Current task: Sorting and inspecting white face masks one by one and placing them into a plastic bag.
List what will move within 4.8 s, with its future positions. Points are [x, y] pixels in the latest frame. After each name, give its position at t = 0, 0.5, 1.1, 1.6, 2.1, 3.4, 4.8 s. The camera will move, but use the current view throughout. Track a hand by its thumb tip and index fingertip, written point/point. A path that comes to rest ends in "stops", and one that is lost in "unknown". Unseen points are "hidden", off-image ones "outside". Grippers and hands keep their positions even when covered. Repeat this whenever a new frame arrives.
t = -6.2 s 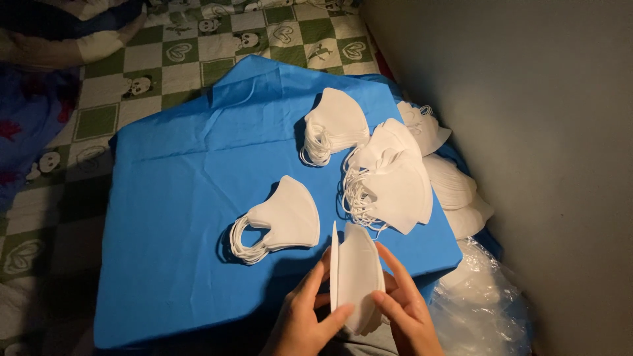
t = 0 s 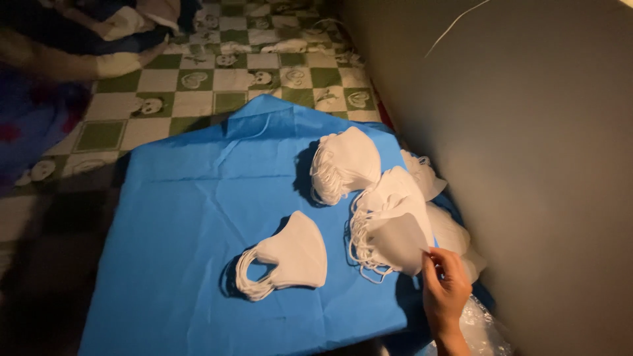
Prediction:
white face mask: [400, 242] [332, 289] [279, 252] [291, 249] [291, 249] [291, 249] hidden
white face mask: hidden [404, 225] [404, 225] [404, 225] [402, 227] [313, 277] [294, 250]
right hand: [426, 258]/[428, 251] [382, 288]/[379, 275] [324, 252]/[323, 227] [368, 258]/[372, 229] [407, 249]/[433, 227] [354, 288]/[351, 268] [413, 244]/[424, 224]

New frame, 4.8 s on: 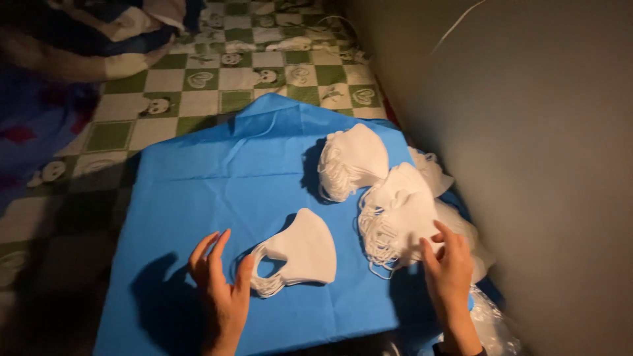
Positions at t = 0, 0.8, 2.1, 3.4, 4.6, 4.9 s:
white face mask: [411, 223] [415, 226] [295, 249] [298, 236] [298, 236] hidden
white face mask: hidden hidden [413, 230] [412, 227] [318, 245] [304, 248]
left hand: [255, 259]/[231, 236] [259, 265]/[245, 243] [263, 252]/[261, 234] [265, 263]/[248, 240] [269, 253]/[262, 230] [263, 256]/[261, 238]
right hand: [423, 244]/[434, 224] [420, 247]/[442, 222] [333, 253]/[334, 227] [420, 245]/[443, 223] [350, 261]/[354, 226] [333, 257]/[331, 235]

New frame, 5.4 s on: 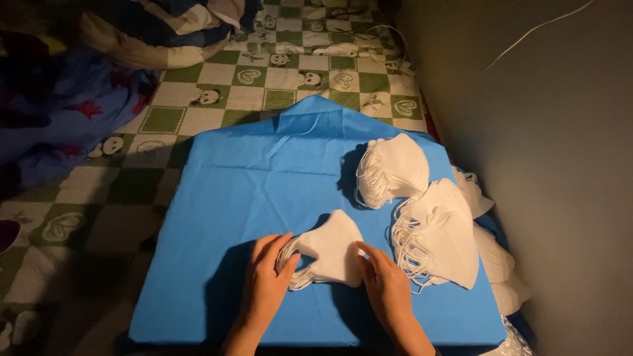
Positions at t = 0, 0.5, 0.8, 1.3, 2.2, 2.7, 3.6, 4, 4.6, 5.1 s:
white face mask: [447, 244] [447, 244] [449, 241] [447, 250] [335, 247] [330, 248] [340, 248] [340, 248] [340, 248] hidden
white face mask: hidden hidden hidden hidden [446, 242] [446, 242] [443, 240] [447, 238] [417, 261] [344, 245]
left hand: [297, 260]/[291, 237] [297, 256]/[281, 230] [297, 258]/[281, 232] [311, 261]/[294, 229] [295, 249]/[296, 230] [292, 258]/[292, 237] [305, 259]/[283, 234] [304, 260]/[280, 232] [356, 272]/[330, 219] [292, 246]/[291, 228]
right hand: [361, 264]/[359, 244] [453, 263]/[481, 247] [454, 262]/[483, 243] [472, 271]/[475, 259] [364, 254]/[366, 228] [361, 258]/[358, 240] [448, 255]/[471, 242] [448, 257]/[477, 240] [465, 296]/[457, 272] [373, 259]/[379, 225]

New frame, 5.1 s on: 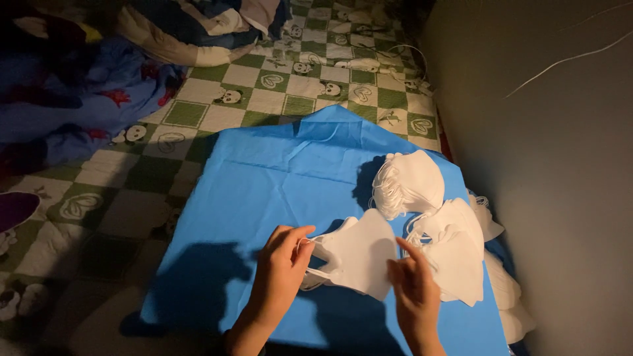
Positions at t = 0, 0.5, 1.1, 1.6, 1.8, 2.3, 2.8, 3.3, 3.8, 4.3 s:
white face mask: [362, 253] [348, 255] [348, 258] [348, 258] [348, 258] [348, 258] [348, 258] [348, 258] hidden hidden
white face mask: [457, 259] [457, 259] [457, 259] [457, 259] [458, 261] [460, 259] [464, 268] [381, 253] [346, 253] [345, 251]
left hand: [312, 248]/[314, 231] [307, 259]/[309, 238] [314, 267]/[303, 236] [313, 264]/[295, 231] [312, 264]/[295, 231] [314, 264]/[294, 230] [323, 263]/[303, 227] [327, 259]/[325, 235] [311, 255]/[311, 235] [305, 259]/[305, 237]
right hand: [388, 271]/[397, 239] [373, 263]/[372, 246] [383, 276]/[385, 253] [460, 281]/[485, 277] [461, 280]/[482, 272] [462, 281]/[484, 265] [487, 296]/[493, 289] [412, 277]/[418, 243] [372, 266]/[371, 249] [371, 268]/[365, 253]

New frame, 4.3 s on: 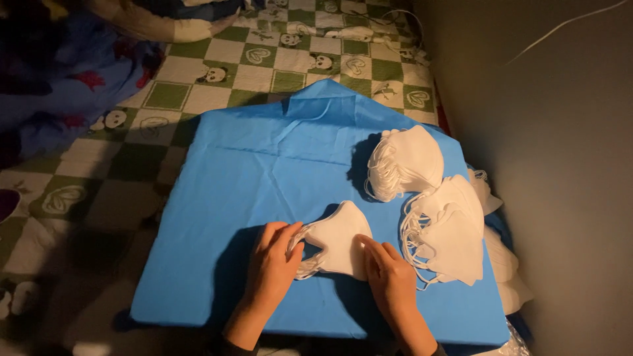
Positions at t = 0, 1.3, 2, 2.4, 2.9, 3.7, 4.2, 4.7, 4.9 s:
white face mask: [340, 239] [355, 244] [355, 244] [355, 244] [355, 244] hidden hidden hidden hidden
white face mask: [454, 239] [448, 241] [450, 241] [447, 244] [427, 272] [346, 239] [341, 241] stops
left hand: [300, 248]/[298, 225] [309, 249]/[290, 219] [312, 253]/[292, 219] [311, 251]/[292, 220] [380, 285]/[361, 218] [304, 238]/[307, 222] [300, 247]/[300, 226] [305, 247]/[293, 221] [311, 247]/[292, 214]
right hand: [367, 253]/[361, 238] [457, 260]/[474, 246] [456, 259]/[479, 244] [466, 265]/[472, 250] [449, 299]/[462, 268] [372, 252]/[369, 234] [369, 251]/[366, 232] [376, 258]/[379, 236] [439, 260]/[451, 241]

